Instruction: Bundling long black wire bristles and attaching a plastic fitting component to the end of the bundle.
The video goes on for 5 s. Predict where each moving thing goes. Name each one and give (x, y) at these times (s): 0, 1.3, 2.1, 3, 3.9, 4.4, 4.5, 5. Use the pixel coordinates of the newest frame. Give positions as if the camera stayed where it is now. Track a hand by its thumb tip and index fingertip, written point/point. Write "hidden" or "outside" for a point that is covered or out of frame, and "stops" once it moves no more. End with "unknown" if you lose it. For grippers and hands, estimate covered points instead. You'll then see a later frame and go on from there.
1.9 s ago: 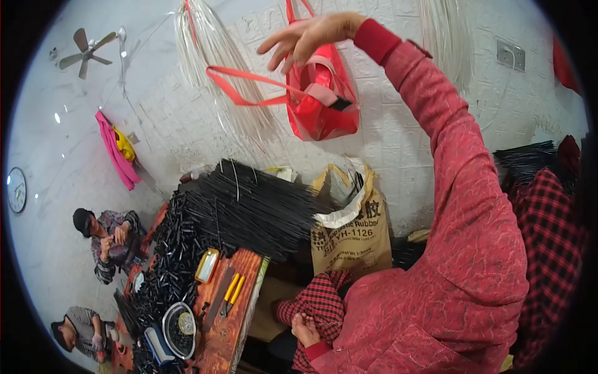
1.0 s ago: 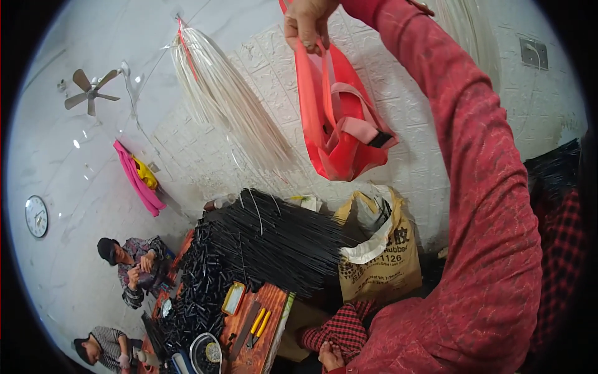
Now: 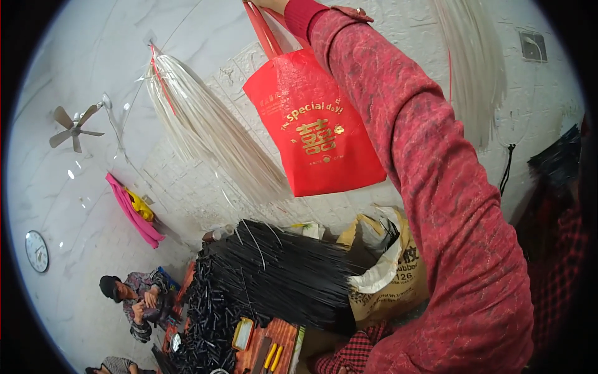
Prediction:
red tote bag: (315, 126) (323, 163) stops
bundle of long black wire rods: hidden hidden hidden hidden (284, 253) (275, 246) (265, 244) (214, 283)
left hand: (344, 361)/(349, 359) outside outside (335, 360)/(335, 359) (345, 371)/(345, 369) (348, 370)/(348, 368) (349, 371)/(348, 369) outside
right hand: outside (219, 328)/(213, 326) (285, 300)/(283, 300) (288, 277)/(294, 266) (279, 258)/(288, 254) (260, 240)/(260, 252) (249, 239)/(251, 249) (188, 266)/(193, 273)

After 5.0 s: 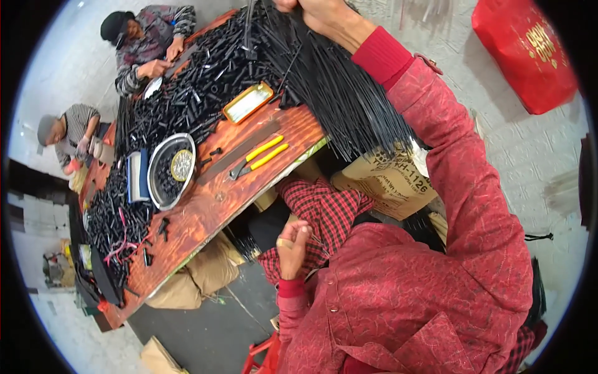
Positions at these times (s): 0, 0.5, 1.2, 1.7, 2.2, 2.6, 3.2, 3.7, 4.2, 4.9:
bundle of long black wire rods: (294, 14) (197, 110) (234, 199) (251, 246) (265, 247) (281, 244) (288, 242) (298, 235) (298, 237) (311, 235)
left hand: (304, 228)/(306, 225) (303, 231)/(303, 228) (318, 253)/(318, 247) (296, 259)/(293, 246) (262, 253)/(260, 240) (282, 247)/(276, 231) (295, 245)/(287, 227) (301, 236)/(294, 222) (301, 238)/(298, 228) (305, 231)/(302, 223)
right hand: outside (208, 122)/(209, 134) (273, 192)/(274, 183) (273, 233)/(275, 229) (285, 235)/(286, 235) (301, 237)/(305, 243) (313, 245)/(309, 245) (316, 236)/(324, 239) (317, 234)/(322, 237) (325, 240)/(330, 230)

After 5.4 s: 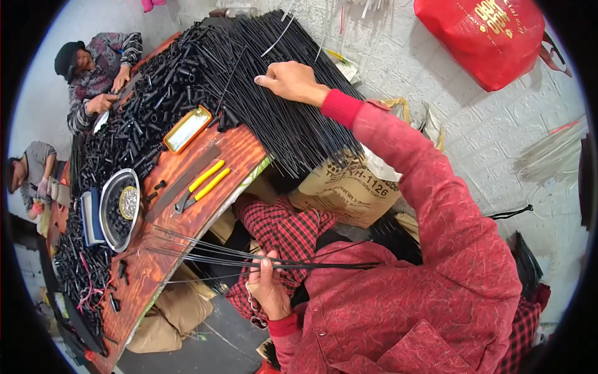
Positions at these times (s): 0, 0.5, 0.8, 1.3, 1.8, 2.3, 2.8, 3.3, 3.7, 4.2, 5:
bundle of long black wire rods: (266, 263) (265, 265) (265, 263) (260, 278) (253, 286) (251, 280) (242, 282) (236, 282) (233, 265) (244, 242) (255, 245)
single black wire rod: hidden hidden (296, 45) (368, 117) (238, 262) hidden hidden hidden hidden hidden hidden
left hand: (263, 261)/(260, 253) (263, 261)/(259, 254) (262, 262)/(259, 255) (256, 277)/(250, 270) (260, 282)/(256, 273) (260, 276)/(255, 269) (245, 280)/(239, 270) (241, 280)/(233, 267) (245, 266)/(240, 251) (251, 271)/(246, 258) (251, 240)/(236, 216)
right hand: (261, 78)/(273, 80) (282, 56)/(291, 58) (283, 34)/(286, 44) (295, 61)/(286, 78) (249, 266)/(256, 266) (246, 273)/(251, 270) (261, 281)/(257, 273) (257, 276)/(266, 279) (258, 267)/(268, 270) (267, 248)/(272, 261) (273, 248)/(270, 263)

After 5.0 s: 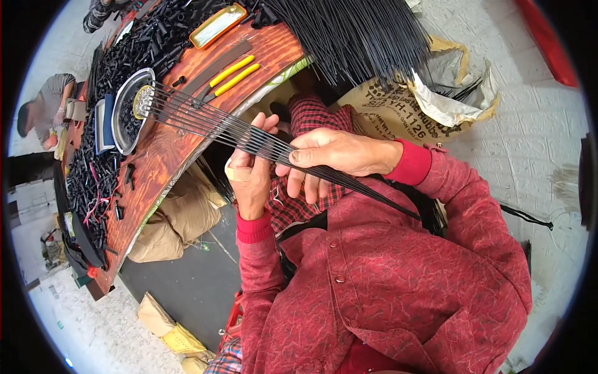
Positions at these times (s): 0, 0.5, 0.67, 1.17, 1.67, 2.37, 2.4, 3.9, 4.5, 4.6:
bundle of long black wire rods: (271, 148) (264, 151) (263, 150) (260, 100) (282, 41) (303, 40) (306, 40) (192, 79) (197, 126) (198, 140)
yellow-handled pliers: (229, 79) (229, 79) (229, 79) (229, 79) (229, 79) (265, 40) stops
left hand: (269, 143)/(257, 113) (272, 148)/(268, 122) (266, 151)/(264, 125) (284, 162)/(288, 147) (223, 93)/(217, 72) (244, 54)/(258, 39) (244, 52)/(258, 38) (201, 74)/(205, 65) (179, 69)/(182, 57) (187, 72)/(189, 61)
right hand: (291, 153)/(284, 172) (267, 155)/(262, 169) (265, 155)/(262, 172) (266, 114)/(266, 147) (301, 55)/(290, 94) (329, 52)/(315, 82) (328, 53)/(314, 82) (200, 87)/(200, 102) (228, 132)/(225, 139) (228, 136)/(223, 138)

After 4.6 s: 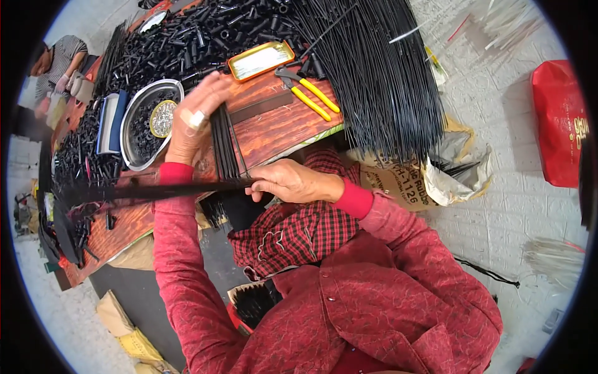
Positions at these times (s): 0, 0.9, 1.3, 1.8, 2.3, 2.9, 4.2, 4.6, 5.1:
bundle of long black wire rods: (224, 182) (245, 177) (240, 160) (237, 159) (212, 173) (233, 152) (230, 149) (233, 160) (222, 158)
left hand: (224, 103)/(230, 93) (268, 188)/(274, 145) (265, 164)/(268, 130) (259, 161)/(262, 129) (263, 168)/(261, 133) (239, 176)/(231, 143) (232, 166)/(235, 149) (237, 175)/(238, 159) (232, 169)/(234, 158)
right hand: (257, 188)/(249, 186) (262, 188)/(260, 191) (261, 168)/(256, 165) (267, 179)/(266, 160) (236, 182)/(232, 167) (243, 179)/(237, 158) (245, 175)/(243, 157) (246, 182)/(248, 161) (241, 179)/(239, 160)

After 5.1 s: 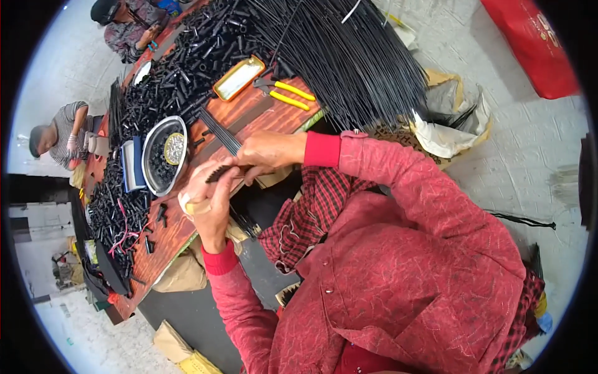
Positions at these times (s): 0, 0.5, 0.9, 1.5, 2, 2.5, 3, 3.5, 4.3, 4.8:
left hand: (231, 171)/(230, 163) (232, 173)/(230, 159) (228, 168)/(226, 158) (230, 170)/(223, 161) (229, 169)/(223, 158) (229, 169)/(223, 160) (233, 167)/(227, 158) (235, 166)/(229, 156) (245, 159)/(239, 155) (240, 158)/(234, 149)
right hand: (251, 181)/(245, 166) (252, 186)/(247, 167) (259, 182)/(253, 164) (225, 175)/(213, 162) (224, 172)/(217, 161) (224, 169)/(217, 160) (227, 169)/(216, 161) (231, 168)/(220, 160) (237, 161)/(213, 160) (245, 164)/(222, 142)

